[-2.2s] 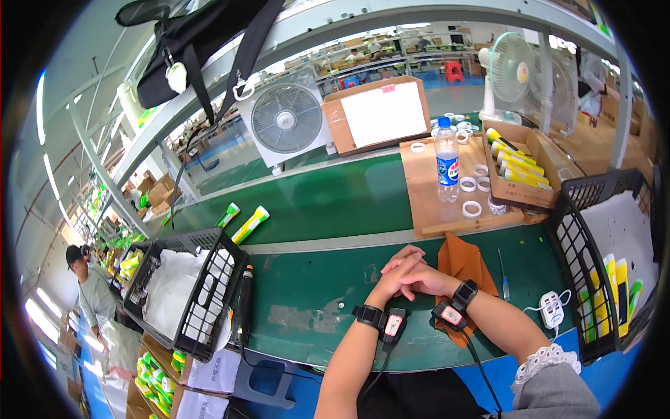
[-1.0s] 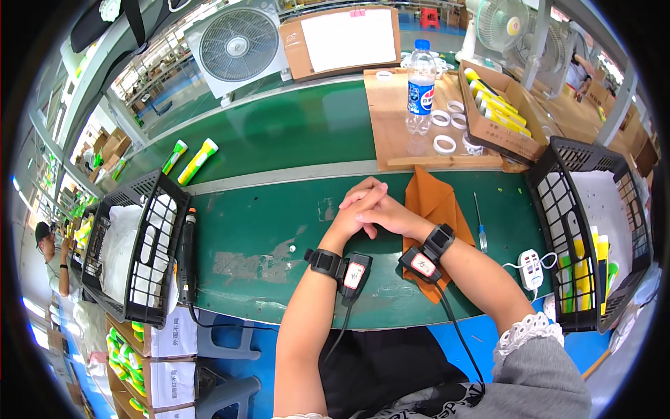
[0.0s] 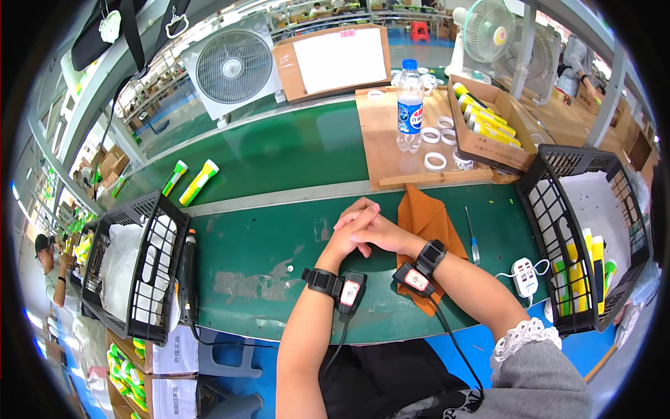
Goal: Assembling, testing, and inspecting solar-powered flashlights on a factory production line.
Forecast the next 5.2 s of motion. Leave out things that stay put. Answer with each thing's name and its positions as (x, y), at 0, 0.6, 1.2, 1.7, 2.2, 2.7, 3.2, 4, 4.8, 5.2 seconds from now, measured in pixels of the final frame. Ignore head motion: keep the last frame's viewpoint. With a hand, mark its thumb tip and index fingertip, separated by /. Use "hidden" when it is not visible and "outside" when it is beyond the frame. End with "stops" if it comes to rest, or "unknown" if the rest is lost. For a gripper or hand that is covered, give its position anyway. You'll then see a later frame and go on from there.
left hand: (376, 205)/(376, 214) (376, 205)/(377, 212) (376, 207)/(377, 213) (368, 195)/(381, 208) (363, 198)/(377, 213) (363, 203)/(376, 217) (364, 202)/(376, 216) (372, 200)/(380, 214) (374, 203)/(378, 208) (340, 188)/(359, 185)
right hand: (353, 236)/(340, 226) (354, 236)/(341, 227) (354, 238)/(342, 230) (371, 208)/(359, 196) unknown

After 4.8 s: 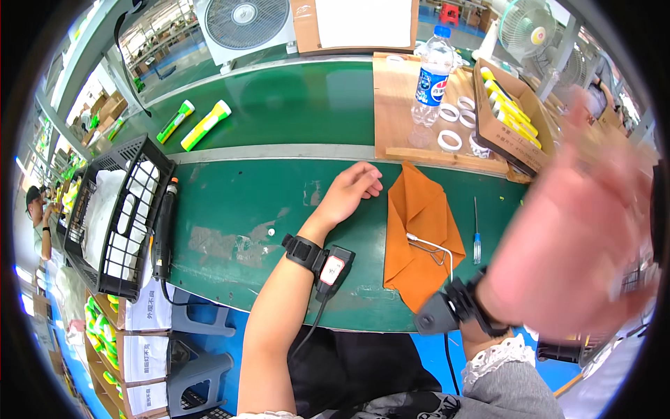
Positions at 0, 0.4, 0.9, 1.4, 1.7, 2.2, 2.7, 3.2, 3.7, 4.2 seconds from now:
left hand: (374, 174)/(378, 180) (339, 150)/(361, 152) (343, 156)/(359, 164) (361, 164)/(364, 163) (354, 156)/(359, 148) (355, 159)/(358, 153) stops
right hand: (635, 253)/(636, 178) (353, 141)/(359, 165) (347, 149)/(346, 168) (356, 147)/(360, 161) (349, 152)/(351, 164) (353, 151)/(350, 167) stops

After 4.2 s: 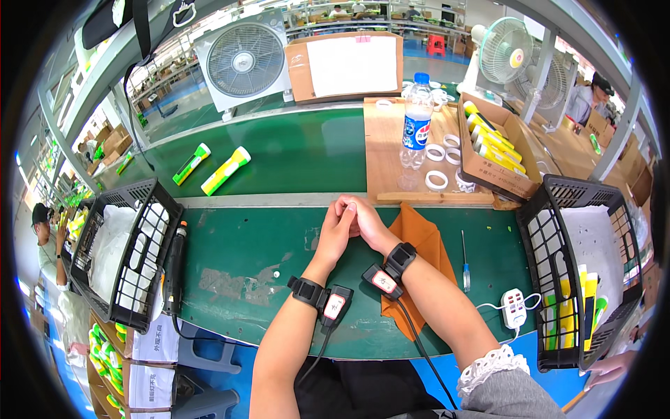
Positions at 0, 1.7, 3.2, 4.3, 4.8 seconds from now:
left hand: (349, 203)/(350, 200) (349, 204)/(352, 204) (354, 215)/(361, 220) (355, 216)/(362, 219) (357, 210)/(364, 212)
right hand: (346, 197)/(345, 214) (346, 196)/(345, 214) (363, 309)/(370, 308) (260, 339)/(260, 329) (269, 331)/(278, 323)

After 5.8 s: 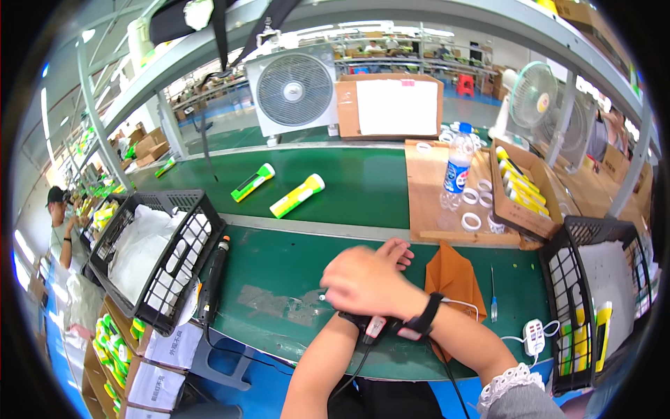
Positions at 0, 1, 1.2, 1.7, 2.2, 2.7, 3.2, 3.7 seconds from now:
yellow and green flashlight: (297, 196) (297, 196) (297, 196) (361, 190) (385, 222) (367, 235) (385, 245) (363, 229)
left hand: (402, 244)/(408, 245) (296, 218)/(284, 207) (293, 212)/(277, 190) (364, 200)/(366, 208) (378, 223)/(377, 216) (360, 221)/(363, 220) (385, 225)/(385, 230) (357, 212)/(352, 212)
right hand: (335, 292)/(337, 281) (384, 240)/(385, 244) (382, 242)/(384, 245) (398, 223)/(390, 222) (385, 235)/(391, 211) (380, 244)/(378, 237) (381, 246)/(391, 248) (382, 243)/(387, 256)

